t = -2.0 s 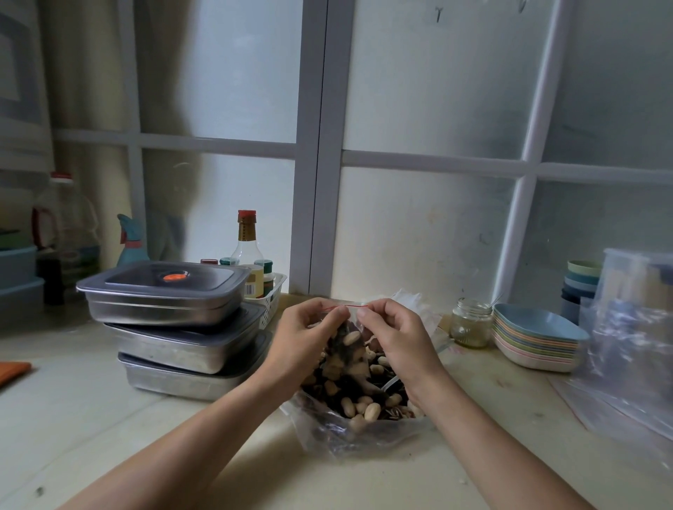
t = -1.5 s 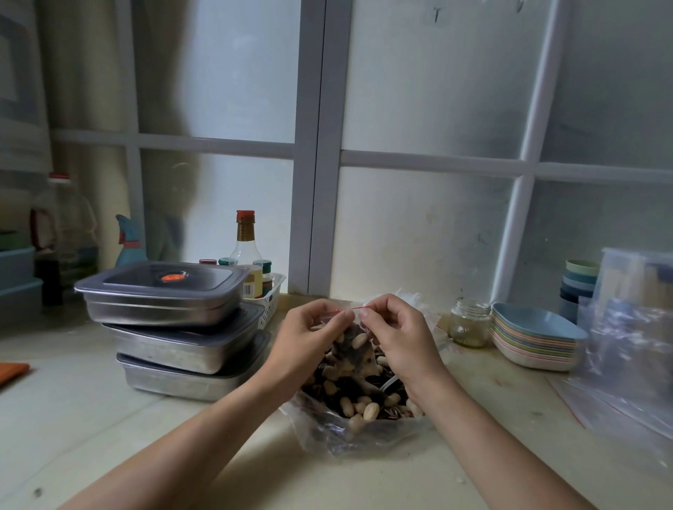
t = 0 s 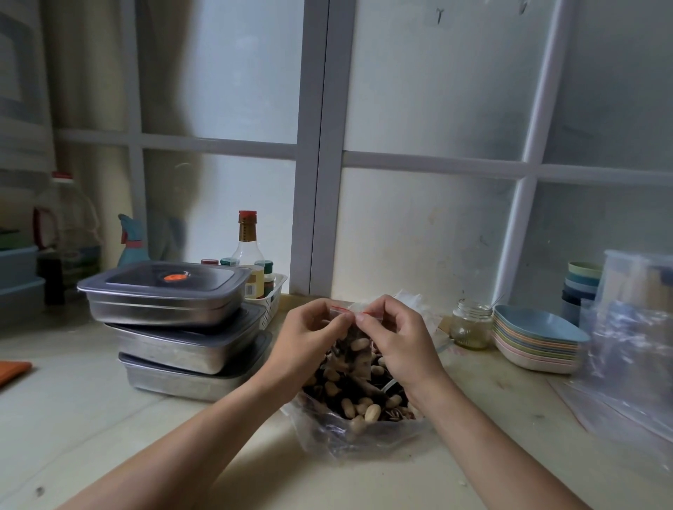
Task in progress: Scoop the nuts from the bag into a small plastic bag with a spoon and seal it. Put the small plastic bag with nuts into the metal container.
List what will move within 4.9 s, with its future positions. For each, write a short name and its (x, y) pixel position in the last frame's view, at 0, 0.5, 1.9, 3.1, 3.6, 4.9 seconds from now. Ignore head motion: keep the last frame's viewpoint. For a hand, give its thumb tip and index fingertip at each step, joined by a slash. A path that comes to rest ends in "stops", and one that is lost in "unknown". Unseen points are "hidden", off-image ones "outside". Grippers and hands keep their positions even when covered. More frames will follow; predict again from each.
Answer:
left hand: (350, 315)/(356, 317) (350, 315)/(351, 322) (352, 318)/(351, 323) (368, 346)/(352, 316) (357, 343)/(353, 313) (45, 231)/(60, 258)
right hand: (357, 313)/(361, 323) (357, 314)/(361, 322) (358, 318)/(362, 323) (373, 316)/(373, 325) (373, 322)/(358, 324) (209, 280)/(201, 257)

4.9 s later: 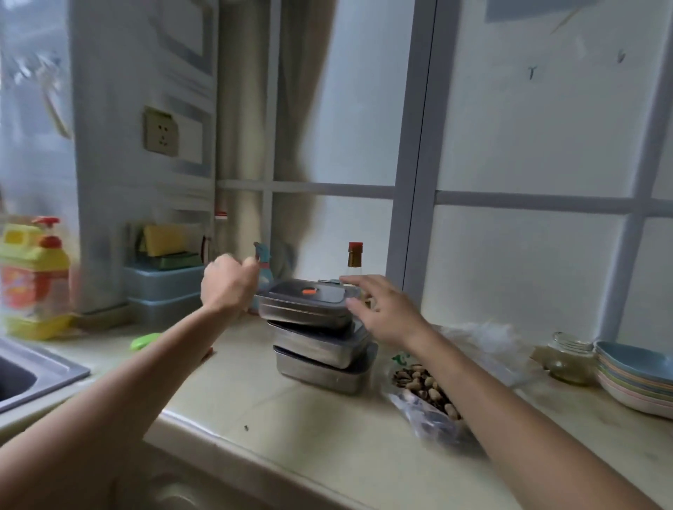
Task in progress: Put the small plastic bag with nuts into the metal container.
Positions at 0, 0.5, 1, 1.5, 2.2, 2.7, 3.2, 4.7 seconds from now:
small clear zip bag: hidden (250, 323) (220, 366) (239, 399) hidden hidden hidden (305, 354)
rectangular steel container: (306, 312) (318, 317) (335, 389) (328, 428) (329, 426) (331, 409) (330, 409) (335, 401)
clear lid with orange valve: (308, 292) (319, 299) (336, 349) (331, 392) (332, 391) (334, 378) (334, 376) (327, 309)
left hand: (245, 258)/(248, 276) (272, 301)/(271, 315) (274, 351)/(252, 379) (277, 386)/(261, 403) (289, 354)/(297, 354) (294, 344)/(290, 359) (297, 343)/(291, 357) (310, 327)/(313, 337)
right hand: (347, 297)/(339, 279) (357, 287)/(366, 287) (387, 328)/(399, 342) (385, 373)/(400, 378) (383, 368)/(389, 367) (388, 363)/(389, 359) (381, 347)/(397, 348) (365, 314)/(348, 303)

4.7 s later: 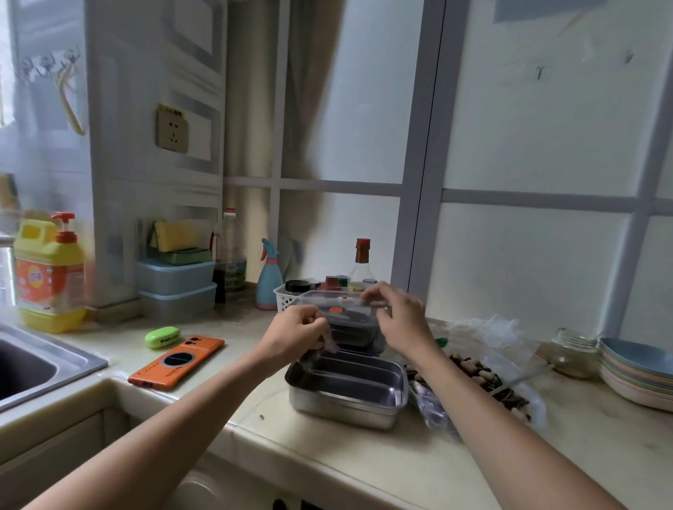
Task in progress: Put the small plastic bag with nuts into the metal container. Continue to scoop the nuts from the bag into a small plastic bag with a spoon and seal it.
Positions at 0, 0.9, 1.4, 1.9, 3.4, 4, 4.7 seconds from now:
small clear zip bag: (319, 347) (374, 388) stops
left hand: (323, 321)/(326, 331) (368, 395)/(366, 372) (401, 362)/(385, 340) (456, 350)/(457, 360) (483, 342)/(462, 329) (470, 354)/(465, 335) (485, 350)/(480, 335)
right hand: (375, 309)/(360, 298) (472, 342)/(457, 340) (488, 351)/(475, 346) (489, 343)/(485, 345) (510, 328)/(507, 334) (502, 335)/(500, 333) (494, 336)/(496, 334)

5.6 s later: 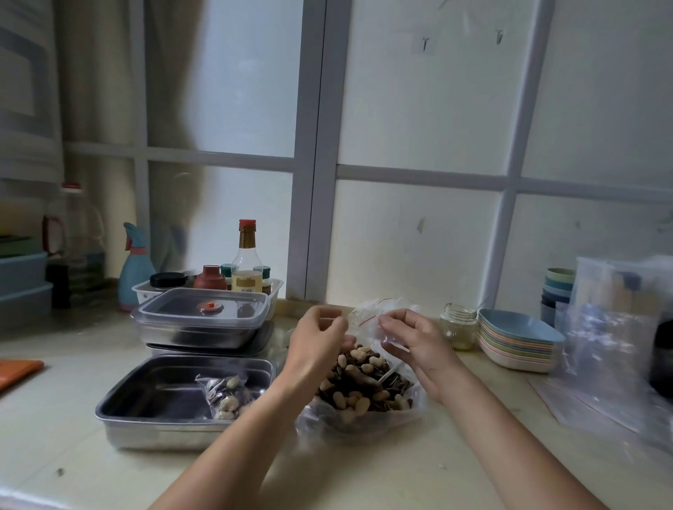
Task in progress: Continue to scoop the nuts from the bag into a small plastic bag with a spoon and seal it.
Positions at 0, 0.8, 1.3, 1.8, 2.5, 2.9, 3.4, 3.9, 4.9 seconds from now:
small clear zip bag: (368, 326) (365, 322) (358, 325) (365, 330) (320, 323) (322, 323) (324, 326) stops
long metal spoon: (391, 372) (391, 372) (391, 372) (391, 372) (401, 364) (403, 356) (410, 336) (400, 355) (411, 321)
left hand: (346, 320)/(342, 312) (378, 319)/(343, 311) (373, 328)/(353, 318) (384, 340)/(363, 318) (335, 316)/(322, 325) (336, 320)/(326, 328) (336, 323)/(322, 332) (336, 321)/(326, 338) (341, 324)/(326, 338)
right hand: (379, 320)/(380, 323) (369, 327)/(368, 325) (382, 326)/(363, 314) (373, 318)/(362, 324) (418, 357)/(418, 358) (411, 328)/(410, 329) (409, 314)/(408, 332) (394, 342)/(396, 354) (398, 320)/(397, 329)

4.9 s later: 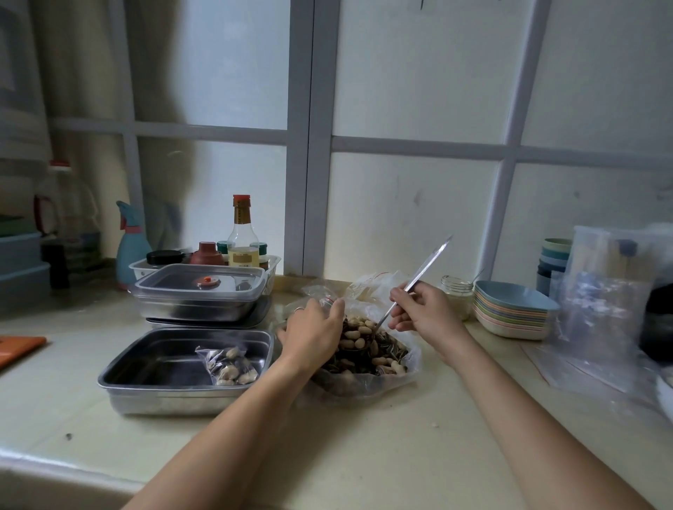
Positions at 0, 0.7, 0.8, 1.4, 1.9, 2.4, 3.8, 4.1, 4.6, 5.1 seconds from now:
small clear zip bag: (325, 302) (355, 328) (357, 329) (367, 329) (355, 302) (351, 298) (316, 289) (318, 291) (339, 302) (337, 300)
long metal spoon: (407, 291) (429, 291) (424, 292) (409, 260) (385, 222) (367, 209) (415, 284) (415, 320) (421, 300) (425, 297)
left hand: (338, 296)/(324, 310) (377, 340)/(351, 320) (379, 339)/(354, 318) (384, 336)/(358, 322) (374, 308)/(352, 298) (371, 296)/(350, 291) (328, 276)/(315, 284) (330, 278)/(312, 286) (363, 288)/(343, 306) (362, 289)/(344, 302)
right hand: (394, 291)/(393, 300) (429, 281)/(419, 293) (423, 280)/(413, 294) (400, 256)/(397, 272) (381, 215)/(378, 234) (360, 205)/(360, 221) (413, 271)/(409, 290) (402, 312)/(401, 330) (413, 293)/(408, 310) (416, 296)/(410, 309)

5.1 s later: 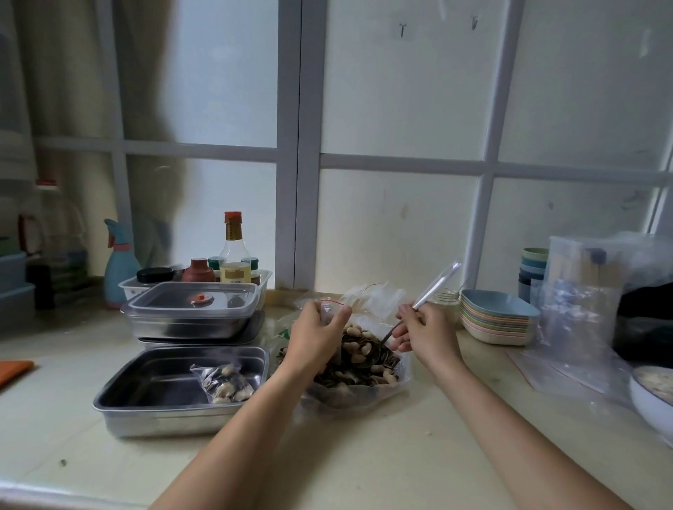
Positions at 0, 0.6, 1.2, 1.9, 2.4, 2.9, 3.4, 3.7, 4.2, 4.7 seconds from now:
small clear zip bag: (330, 313) (344, 318) (342, 313) (342, 315) (316, 302) (332, 312) (337, 315) (335, 314) (347, 317) (340, 309)
long metal spoon: (414, 308) (431, 277) (374, 239) (378, 236) (407, 293) (415, 308) (406, 307) (413, 311) (408, 257) (373, 241)
left hand: (354, 302)/(336, 315) (363, 318)/(343, 311) (360, 313)/(342, 317) (360, 310)/(336, 297) (324, 291)/(309, 286) (347, 310)/(322, 305) (352, 318)/(335, 314) (345, 315)/(334, 318) (358, 315)/(342, 316) (355, 309)/(341, 307)
right hand: (405, 307)/(400, 320) (435, 267)/(423, 280) (365, 236)/(366, 249) (372, 229)/(371, 244) (405, 278)/(401, 297) (407, 303)/(401, 320) (402, 300)/(400, 317) (412, 302)/(405, 316) (409, 239)/(402, 256) (364, 236)/(364, 247)

